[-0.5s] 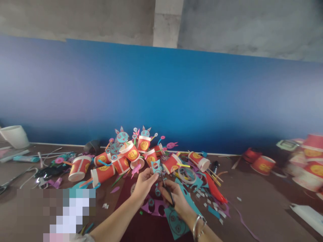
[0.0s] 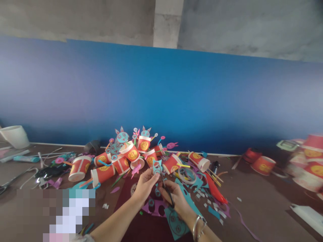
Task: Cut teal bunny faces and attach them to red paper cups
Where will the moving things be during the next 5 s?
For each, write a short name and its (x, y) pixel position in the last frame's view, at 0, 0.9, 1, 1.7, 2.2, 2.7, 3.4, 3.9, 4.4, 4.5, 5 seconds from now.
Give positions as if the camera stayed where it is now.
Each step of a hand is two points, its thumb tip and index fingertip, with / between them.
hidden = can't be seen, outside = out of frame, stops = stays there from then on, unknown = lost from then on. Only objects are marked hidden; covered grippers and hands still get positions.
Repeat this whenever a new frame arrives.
left hand: (160, 173)/(159, 177) (160, 174)/(159, 177) (160, 174)/(158, 177) (160, 174)/(156, 170) (160, 173)/(157, 170) (161, 173)/(157, 179) stops

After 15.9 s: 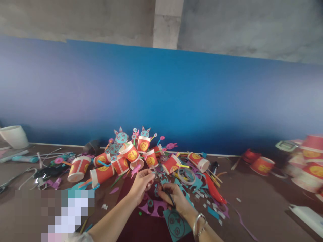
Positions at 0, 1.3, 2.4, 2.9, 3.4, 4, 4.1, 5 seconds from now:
black-handled scissors: (163, 186) (163, 187) hidden hidden hidden (202, 172) (200, 174) (177, 187)
small teal paper cutout: (154, 174) (154, 174) hidden (150, 203) hidden hidden hidden hidden
teal sheet with drawn bunny face: (178, 218) (178, 218) (178, 218) (178, 218) (178, 218) (183, 182) (169, 168) (139, 166)
left hand: (156, 175)/(152, 177) (156, 174)/(153, 178) (150, 205)/(155, 207) (156, 219)/(161, 222) (168, 221)/(166, 209) (165, 193)/(162, 193) (163, 181)/(157, 184) (151, 172)/(151, 177)

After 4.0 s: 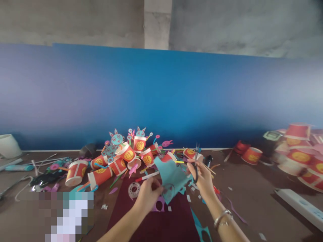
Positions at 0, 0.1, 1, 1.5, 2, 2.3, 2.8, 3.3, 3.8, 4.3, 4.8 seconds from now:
black-handled scissors: (195, 166) (194, 168) (172, 182) (161, 189) (164, 183) (164, 186) (164, 184) (165, 183) stops
teal sheet with drawn bunny face: (172, 177) (159, 165) (133, 166) (134, 166) (135, 166) (141, 166) stops
left hand: (162, 188)/(159, 189) (159, 177)/(154, 180) (147, 170)/(148, 174) (147, 171)/(150, 174) (148, 172)/(148, 179) (153, 174)/(154, 182) (154, 175)/(156, 182) (156, 176)/(159, 181) (155, 176)/(160, 179) stops
right hand: (187, 165)/(187, 162) (184, 164)/(184, 162) (167, 178)/(172, 166) (160, 189)/(157, 178) (158, 186)/(157, 178) (158, 186)/(154, 180) (157, 186)/(156, 184) (158, 185)/(159, 186) (157, 185)/(160, 188) stops

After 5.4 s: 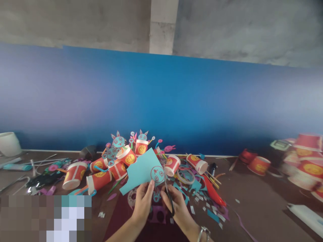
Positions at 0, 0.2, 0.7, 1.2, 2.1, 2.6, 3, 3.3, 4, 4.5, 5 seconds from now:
teal sheet with drawn bunny face: (143, 171) (143, 170) (143, 168) (144, 168) (145, 165) (147, 167) (147, 167) (147, 167) (148, 165) stops
left hand: (155, 181)/(157, 189) (153, 181)/(155, 187) (153, 180)/(153, 184) (152, 180)/(150, 190) (149, 178)/(148, 189) (157, 182)/(155, 193) (157, 183)/(155, 190) (157, 182)/(155, 189) (155, 179)/(153, 188) (156, 179)/(154, 196) (155, 179)/(153, 194)
right hand: (159, 193)/(163, 198) (158, 193)/(163, 198) (157, 194)/(161, 198) (158, 195)/(161, 197) (158, 194)/(161, 199) (157, 196)/(161, 199) (159, 193)/(160, 187) (160, 194)/(161, 182) stops

